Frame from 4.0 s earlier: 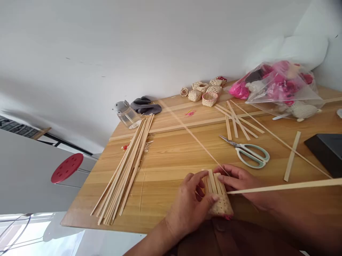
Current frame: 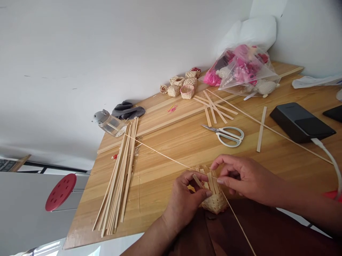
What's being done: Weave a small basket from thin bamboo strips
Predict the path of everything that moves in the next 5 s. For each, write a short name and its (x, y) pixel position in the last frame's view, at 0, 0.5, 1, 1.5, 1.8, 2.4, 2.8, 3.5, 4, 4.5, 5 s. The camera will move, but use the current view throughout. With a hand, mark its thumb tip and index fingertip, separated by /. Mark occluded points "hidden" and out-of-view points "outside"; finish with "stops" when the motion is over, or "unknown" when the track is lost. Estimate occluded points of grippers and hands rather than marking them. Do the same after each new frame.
partly woven bamboo basket: (213, 195) (213, 195) (208, 191) (195, 183) (188, 185) (185, 203) (201, 213) (204, 204) (203, 198) (202, 198) (200, 193)
long thin bamboo weaving strip: (168, 158) (168, 159) (182, 150) (189, 136) (192, 139) (176, 151) (171, 169) (168, 164) (163, 167) (157, 191) (154, 190)
left hand: (212, 193)/(207, 182) (210, 188)/(208, 179) (203, 174)/(198, 179) (182, 171)/(180, 174) (175, 175)/(173, 178) (179, 189)/(176, 193) (201, 197)/(196, 196) (205, 200)/(198, 187) (204, 193)/(189, 179) (203, 193)/(191, 187) (186, 183)/(189, 170)
right hand: (216, 179)/(212, 172) (214, 178)/(212, 171) (211, 168)/(209, 161) (214, 158)/(215, 156) (215, 161)/(216, 158) (213, 172)/(212, 167) (215, 193)/(214, 188) (208, 192)/(209, 192) (215, 193)/(210, 188) (211, 189)/(214, 194) (216, 182)/(215, 186)

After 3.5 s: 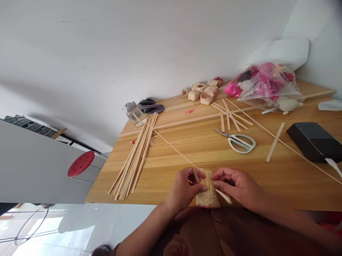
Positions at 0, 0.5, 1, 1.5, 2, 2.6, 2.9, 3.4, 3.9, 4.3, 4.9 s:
partly woven bamboo basket: (207, 192) (206, 188) (206, 188) (204, 184) (203, 184) (204, 181) (205, 182) (208, 183) (209, 183) (207, 183) (207, 186)
long thin bamboo weaving strip: (181, 154) (175, 155) (167, 173) (165, 172) (161, 173) (166, 174) stops
left hand: (208, 190)/(204, 179) (208, 184)/(196, 171) (207, 184)/(196, 177) (193, 174)/(197, 163) (189, 175)/(197, 165) (206, 188)/(200, 163) (203, 189)/(198, 164) (208, 189)/(203, 165) (212, 191)/(203, 166) (210, 191)/(201, 165) (209, 191)/(202, 176)
right hand: (212, 182)/(213, 184) (218, 185)/(214, 182) (215, 181)/(217, 187) (220, 177)/(219, 181) (216, 175)/(221, 183) (218, 174)/(222, 179) (210, 174)/(214, 180) (210, 176)/(213, 182) (219, 179)/(226, 184) (209, 181)/(216, 186) (211, 178)/(214, 184)

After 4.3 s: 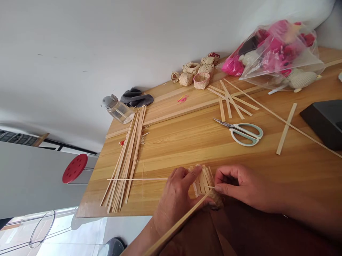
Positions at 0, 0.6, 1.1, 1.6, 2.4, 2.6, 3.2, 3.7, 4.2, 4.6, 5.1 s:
partly woven bamboo basket: (209, 189) (209, 193) (209, 193) (212, 194) (214, 193) (215, 194) (215, 194) (218, 194) (217, 193) (215, 194) (215, 195)
long thin bamboo weaving strip: (159, 179) (160, 181) (158, 184) (159, 183) (162, 182) (163, 182) (164, 180) (165, 184) (162, 187) (161, 189) (162, 196)
left hand: (214, 199)/(201, 166) (213, 199)/(203, 181) (218, 205)/(206, 184) (220, 204)/(211, 190) (204, 187)/(206, 189) (205, 185)/(206, 189) (206, 186)/(208, 190) (210, 184)/(210, 189) (207, 185)/(209, 189) (206, 187)/(209, 188) (203, 193)/(213, 196)
right hand: (212, 189)/(220, 193) (214, 185)/(218, 190) (213, 183)/(219, 187) (212, 183)/(215, 187) (208, 173)/(208, 174) (208, 176)/(212, 175) (206, 179)/(215, 180) (215, 177)/(224, 179) (212, 179)/(220, 179) (217, 186)/(216, 183) (218, 188)/(220, 188)

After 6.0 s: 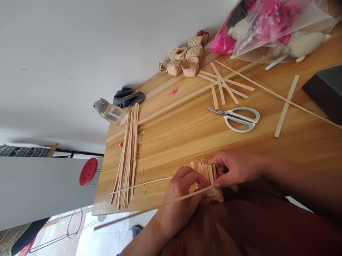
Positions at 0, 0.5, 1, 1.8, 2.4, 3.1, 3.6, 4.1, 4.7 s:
long thin bamboo weaving strip: (158, 181) (153, 181) (154, 185) (154, 184) (154, 180) (152, 180) (155, 181) (152, 176) (130, 183)
left hand: (208, 189)/(207, 187) (224, 206)/(207, 187) (223, 212)/(211, 186) (227, 211)/(210, 187) (224, 208)/(211, 188) (223, 205)/(215, 187) (227, 210)/(216, 191) (216, 201)/(204, 181) (218, 220)/(212, 201)
right hand: (217, 190)/(217, 188) (213, 185)/(207, 174) (215, 186)/(215, 176) (216, 189)/(214, 178) (215, 186)/(216, 178) (216, 182)/(219, 178) (223, 195)/(224, 191) (215, 178)/(212, 167) (209, 175)/(212, 177)

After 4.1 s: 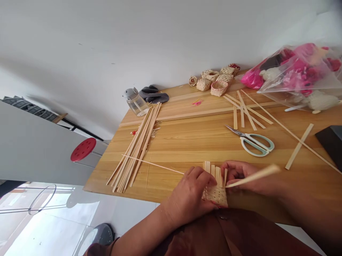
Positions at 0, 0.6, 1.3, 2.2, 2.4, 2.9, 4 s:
partly woven bamboo basket: (216, 188) (217, 186) (216, 194) (217, 197) (216, 195) (215, 193) (213, 192)
long thin bamboo weaving strip: (164, 168) (149, 165) (132, 167) (139, 208) (156, 192) (170, 167) (132, 216)
left hand: (223, 208)/(215, 187) (228, 221)/(225, 202) (205, 174)/(205, 167) (219, 205)/(213, 197) (212, 196)/(211, 182) (206, 170)/(210, 165) (210, 179)/(205, 170)
right hand: (225, 187)/(221, 178) (221, 183)/(221, 186) (223, 184)/(222, 191) (223, 203)/(224, 198) (224, 202)/(224, 196) (223, 187)/(223, 193) (227, 207)/(220, 206)

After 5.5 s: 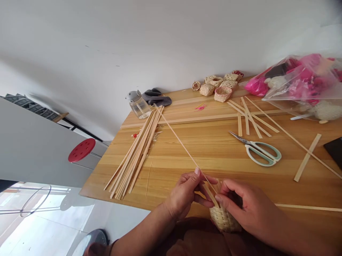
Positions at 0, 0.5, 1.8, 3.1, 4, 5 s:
partly woven bamboo basket: (222, 213) (218, 205) (224, 204) (224, 206) stops
long thin bamboo weaving strip: (184, 148) (173, 161) (173, 179) (123, 235) (128, 235) (176, 162)
left hand: (204, 169)/(215, 184) (200, 175)/(200, 186) (216, 199)/(212, 205) (211, 185)/(219, 183) (222, 191)/(213, 186) (219, 185)/(212, 186)
right hand: (217, 193)/(225, 204) (221, 211)/(219, 199) (232, 219)/(229, 199) (233, 225)/(215, 199) (225, 205)/(228, 212) (222, 195)/(226, 202)

